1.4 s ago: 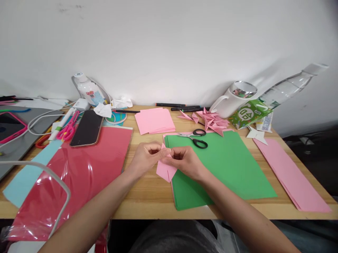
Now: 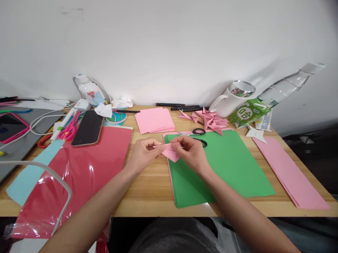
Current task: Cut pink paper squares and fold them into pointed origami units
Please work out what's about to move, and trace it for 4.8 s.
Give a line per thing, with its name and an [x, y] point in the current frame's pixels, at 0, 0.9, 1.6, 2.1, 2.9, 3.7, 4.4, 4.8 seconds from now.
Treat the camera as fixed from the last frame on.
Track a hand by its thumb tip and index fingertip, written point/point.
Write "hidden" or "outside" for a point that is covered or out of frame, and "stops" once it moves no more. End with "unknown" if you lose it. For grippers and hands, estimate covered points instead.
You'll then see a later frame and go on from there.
folded pink origami paper: [170, 152] [169, 139] [167, 147] [168, 147] [168, 151] [169, 157] [167, 157] [163, 152]
left hand: [171, 146]/[165, 151] [166, 142]/[163, 145] [168, 146]/[164, 136] [169, 146]/[167, 140] [170, 147]/[167, 145] [170, 150]/[167, 150] [169, 147]/[166, 147] [168, 146]/[166, 145]
right hand: [170, 146]/[170, 146] [173, 143]/[175, 134] [171, 146]/[172, 144] [171, 146]/[170, 141] [171, 146]/[168, 145] [171, 147]/[170, 151] [169, 147]/[173, 149] [170, 147]/[172, 145]

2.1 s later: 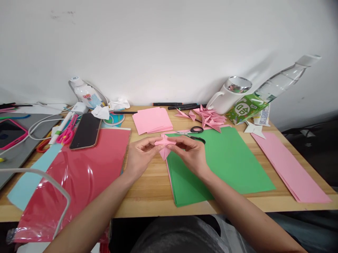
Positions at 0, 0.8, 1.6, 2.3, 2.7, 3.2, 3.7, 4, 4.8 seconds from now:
folded pink origami paper: [165, 147] [165, 151] [167, 157] [164, 157] [160, 152] [161, 155] [161, 144] [159, 137] [163, 140]
left hand: [165, 145]/[164, 139] [167, 146]/[164, 145] [167, 150]/[164, 150] [166, 147]/[163, 147] [165, 146]/[164, 145] [165, 147]/[163, 148] [166, 144]/[160, 137] [167, 144]/[164, 145] [168, 145]/[168, 148]
right hand: [167, 146]/[167, 141] [167, 146]/[165, 144] [168, 147]/[167, 151] [166, 147]/[171, 148] [167, 147]/[169, 145] [165, 147]/[170, 150] [167, 147]/[169, 151] [166, 151]/[165, 152] [167, 146]/[168, 144]

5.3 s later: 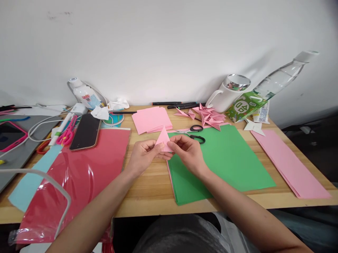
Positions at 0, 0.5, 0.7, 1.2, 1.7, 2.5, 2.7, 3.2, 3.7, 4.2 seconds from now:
folded pink origami paper: [164, 140] [162, 140] [162, 140] [157, 138] [155, 142] [156, 146] [156, 147] [160, 149] [160, 148] [160, 145]
left hand: [168, 145]/[169, 148] [165, 145]/[165, 148] [167, 145]/[166, 147] [164, 143]/[161, 147] [163, 143]/[161, 144] [160, 146]/[161, 145] [161, 148]/[160, 145] [168, 150]/[163, 150] [169, 149]/[164, 141] [165, 146]/[160, 152]
right hand: [168, 143]/[170, 145] [167, 146]/[168, 143] [167, 145]/[167, 145] [164, 148]/[165, 147] [167, 148]/[165, 148] [171, 151]/[161, 151] [172, 152]/[160, 151] [166, 144]/[166, 152] [164, 149]/[166, 154] [163, 148]/[165, 154]

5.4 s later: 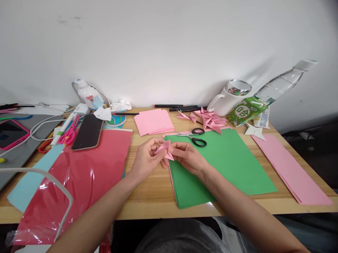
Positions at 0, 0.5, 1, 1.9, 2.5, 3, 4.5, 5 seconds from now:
folded pink origami paper: [166, 150] [165, 145] [162, 141] [169, 144] [166, 152] [167, 155] [170, 149] [172, 143]
left hand: [171, 150]/[167, 145] [169, 145]/[166, 142] [165, 142]/[162, 141] [169, 144]/[169, 149] [171, 154]/[169, 154] [174, 155]/[166, 156] [173, 147]/[170, 151] [173, 150]/[167, 157]
right hand: [169, 149]/[170, 154] [168, 146]/[169, 152] [167, 150]/[168, 149] [169, 145]/[172, 147] [167, 152]/[170, 152] [169, 154]/[168, 154] [172, 148]/[173, 150] [172, 146]/[176, 146]

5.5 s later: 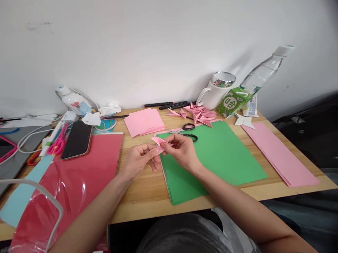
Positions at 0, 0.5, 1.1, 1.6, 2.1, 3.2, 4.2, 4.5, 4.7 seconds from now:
left hand: [163, 150]/[159, 157] [161, 148]/[159, 154] [159, 146]/[157, 153] [158, 144]/[156, 150] [157, 143]/[157, 149] [157, 149]/[157, 149] [159, 148]/[160, 142] [156, 145]/[158, 142] [156, 145]/[157, 143]
right hand: [159, 143]/[164, 146] [156, 147]/[162, 150] [157, 145]/[160, 148] [156, 147]/[157, 143] [158, 145]/[159, 144] [160, 143]/[159, 136] [161, 143]/[158, 142] [162, 143]/[159, 141] [163, 144]/[157, 144]

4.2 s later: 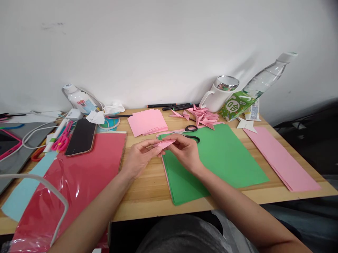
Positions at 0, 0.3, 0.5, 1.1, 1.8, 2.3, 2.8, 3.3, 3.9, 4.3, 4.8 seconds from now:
folded pink origami paper: [165, 145] [164, 143] [163, 144] [160, 143] [161, 144] [163, 145] [161, 145] [159, 145] [159, 146] [159, 151] [159, 152]
left hand: [164, 147]/[164, 142] [161, 144]/[162, 142] [160, 144]/[161, 142] [159, 143]/[159, 139] [160, 146]/[159, 140] [161, 147]/[160, 143] [162, 146]/[161, 144] [162, 147]/[161, 143] [156, 142]/[161, 145] [161, 146]/[156, 150] [161, 147]/[157, 150]
right hand: [166, 143]/[163, 142] [167, 143]/[163, 141] [167, 144]/[161, 143] [168, 144]/[161, 141] [166, 146]/[165, 142] [163, 149]/[163, 143] [164, 147]/[162, 144] [162, 147]/[159, 140] [161, 150]/[162, 148] [160, 153]/[161, 148] [160, 154]/[160, 151]

